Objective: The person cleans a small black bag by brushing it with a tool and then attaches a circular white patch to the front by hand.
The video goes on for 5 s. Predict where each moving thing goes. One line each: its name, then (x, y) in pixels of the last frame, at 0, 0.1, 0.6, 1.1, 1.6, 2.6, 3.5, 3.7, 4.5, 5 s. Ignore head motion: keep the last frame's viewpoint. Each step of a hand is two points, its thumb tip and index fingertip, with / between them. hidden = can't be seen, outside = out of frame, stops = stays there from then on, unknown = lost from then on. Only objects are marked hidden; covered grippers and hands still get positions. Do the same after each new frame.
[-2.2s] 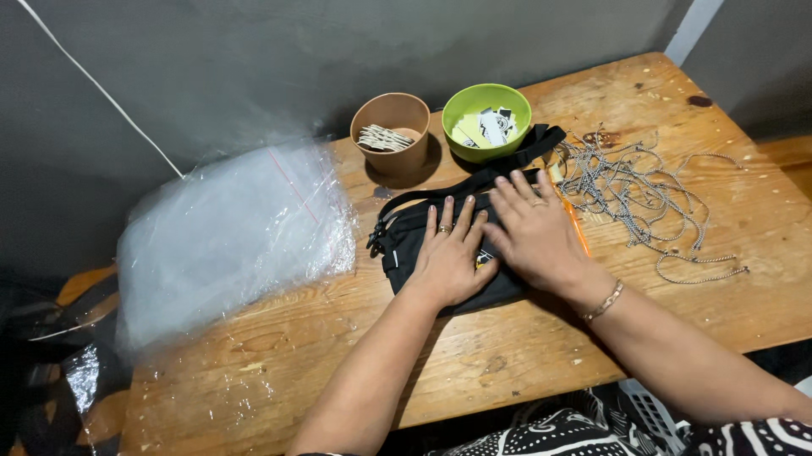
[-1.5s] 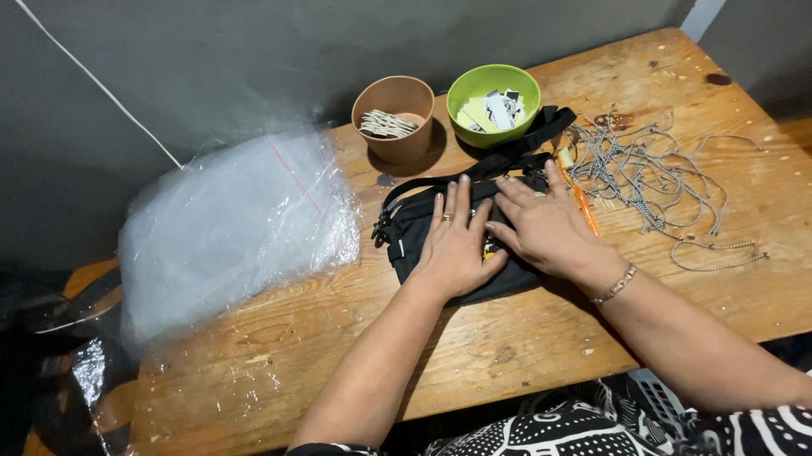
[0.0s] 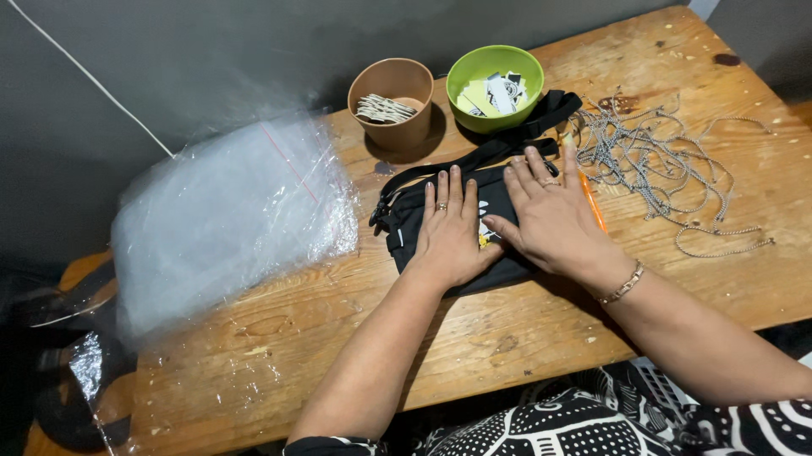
left hand: (502, 249)/(472, 183) (506, 252)/(474, 182) (494, 248)/(466, 180) (500, 240)/(511, 202) (496, 255)/(461, 208) (482, 232)/(426, 212) (491, 223)/(448, 202) (517, 238)/(488, 203) (519, 242)/(494, 211) (463, 221)/(434, 226)
right hand: (481, 219)/(506, 171) (464, 249)/(477, 192) (468, 244)/(479, 192) (495, 237)/(495, 191) (488, 237)/(492, 189) (487, 240)/(492, 191) (490, 241)/(492, 191) (495, 240)/(494, 190) (499, 241)/(492, 191) (486, 239)/(492, 191)

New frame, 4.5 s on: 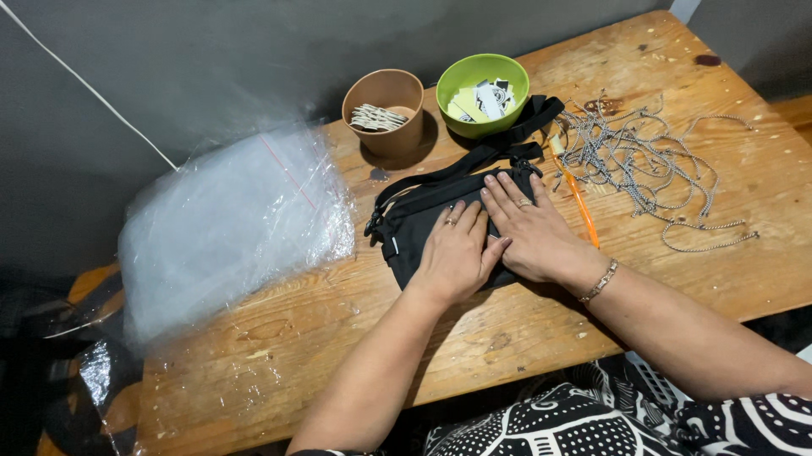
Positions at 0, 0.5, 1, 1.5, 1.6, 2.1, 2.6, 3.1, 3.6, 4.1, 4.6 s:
left hand: (510, 242)/(486, 213) (457, 224)/(429, 229) (495, 236)/(465, 210) (507, 241)/(485, 216) (511, 247)/(487, 219) (461, 226)/(433, 227) (508, 242)/(480, 218) (485, 230)/(456, 225) (463, 226)/(436, 223) (485, 231)/(456, 214) (498, 236)/(472, 203)

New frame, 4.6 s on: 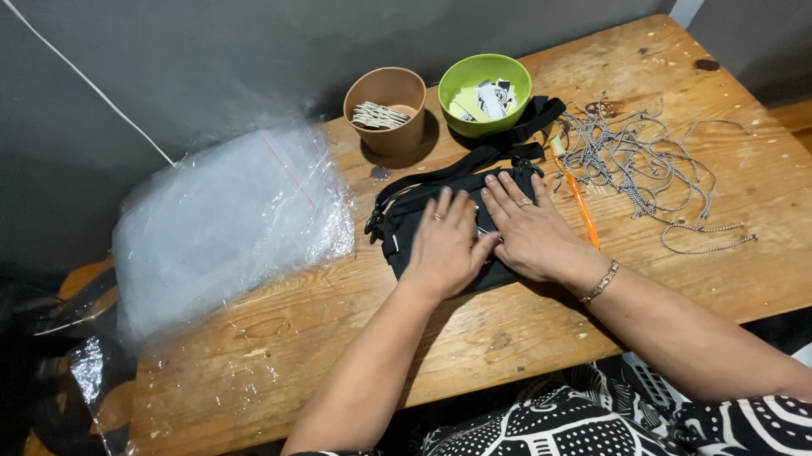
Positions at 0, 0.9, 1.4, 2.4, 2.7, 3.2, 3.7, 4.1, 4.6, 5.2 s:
small black shoulder bag with white and yellow print: (469, 231) (469, 231) (469, 231) (469, 231) (469, 231) (469, 231) (469, 231) (469, 231) (469, 231) (461, 252)
left hand: (500, 236)/(474, 202) (489, 232)/(468, 209) (500, 229)/(473, 224) (508, 241)/(456, 213) (491, 228)/(437, 212) (489, 237)/(437, 201) (485, 235)/(446, 199) (485, 233)/(445, 199) (495, 245)/(448, 202) (461, 226)/(434, 211)
right hand: (497, 243)/(485, 193) (481, 238)/(484, 194) (493, 246)/(484, 194) (481, 245)/(481, 196) (487, 245)/(479, 194) (482, 242)/(485, 193) (479, 247)/(484, 199) (466, 275)/(456, 226) (480, 234)/(477, 190) (505, 207)/(521, 156)

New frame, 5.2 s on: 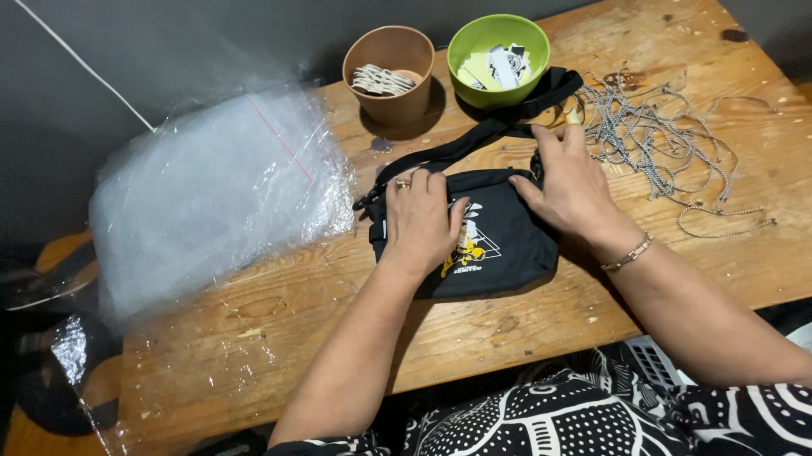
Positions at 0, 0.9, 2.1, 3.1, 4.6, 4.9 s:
small black shoulder bag with white and yellow print: (467, 232) (477, 246) (488, 257) (486, 256) (489, 260) (489, 262)
left hand: (468, 204)/(439, 187) (436, 196)/(404, 180) (448, 207)/(441, 202) (446, 206)/(437, 203) (453, 224)/(449, 194) (447, 218)/(445, 208)
right hand: (514, 184)/(534, 129) (532, 185)/(526, 170) (488, 193)/(487, 188) (461, 185)/(458, 171) (479, 171)/(467, 156) (475, 197)/(456, 187)

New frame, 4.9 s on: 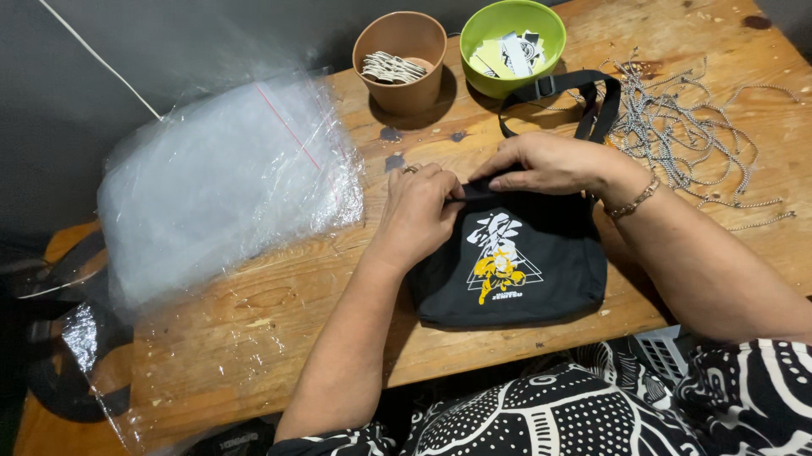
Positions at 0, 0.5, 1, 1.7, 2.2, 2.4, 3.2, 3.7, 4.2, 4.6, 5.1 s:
small black shoulder bag with white and yellow print: (502, 253) (509, 258) (505, 263) (496, 257) (494, 251) (493, 252) (488, 252) (475, 252) (474, 256) (466, 254) (469, 249)
left hand: (459, 209)/(458, 199) (467, 203)/(454, 199) (468, 202)/(458, 197) (456, 198)/(444, 196) (445, 186)/(442, 191) (446, 184)/(443, 188) (443, 194)/(438, 156) (467, 215)/(457, 182) (451, 206)/(446, 197) (475, 209)/(469, 161) (479, 206)/(472, 185)
right hand: (488, 188)/(469, 177) (497, 182)/(479, 186) (495, 215)/(489, 201) (465, 199)/(486, 194) (463, 194)/(483, 186) (467, 193)/(475, 177) (479, 210)/(485, 179) (484, 212)/(481, 188) (493, 211)/(490, 193) (474, 207)/(476, 188) (524, 155)/(545, 144)

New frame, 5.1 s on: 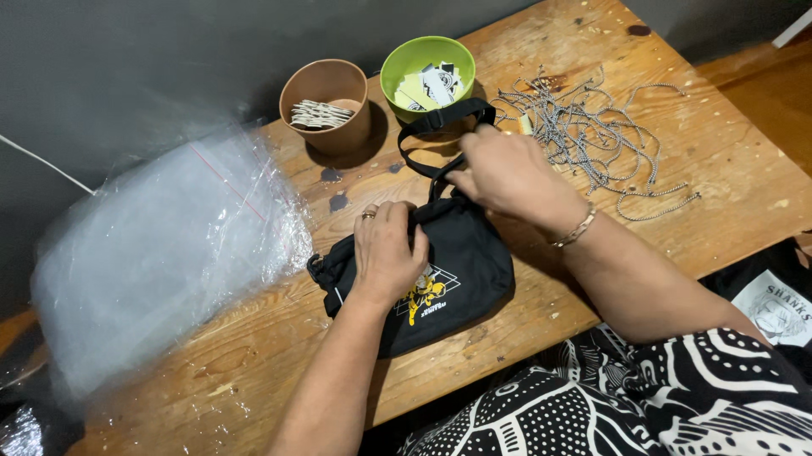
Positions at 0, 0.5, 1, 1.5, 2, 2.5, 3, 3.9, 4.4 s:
small black shoulder bag with white and yellow print: (419, 276) (427, 283) (428, 286) (422, 286) (422, 280) (421, 279) (420, 281) (429, 269) (433, 264)
left hand: (421, 233)/(412, 214) (442, 236)/(427, 225) (443, 232)/(428, 229) (426, 223)/(418, 222) (417, 220)/(409, 229) (411, 230)/(382, 220) (380, 235)/(378, 227) (388, 225)/(374, 217) (382, 215)/(378, 216)
right hand: (452, 180)/(471, 166) (417, 178)/(462, 188) (435, 199)/(439, 184) (419, 205)/(414, 193) (411, 208)/(399, 193) (408, 214)/(393, 205) (398, 225)/(399, 203) (409, 215)/(404, 198) (409, 206)/(410, 198)

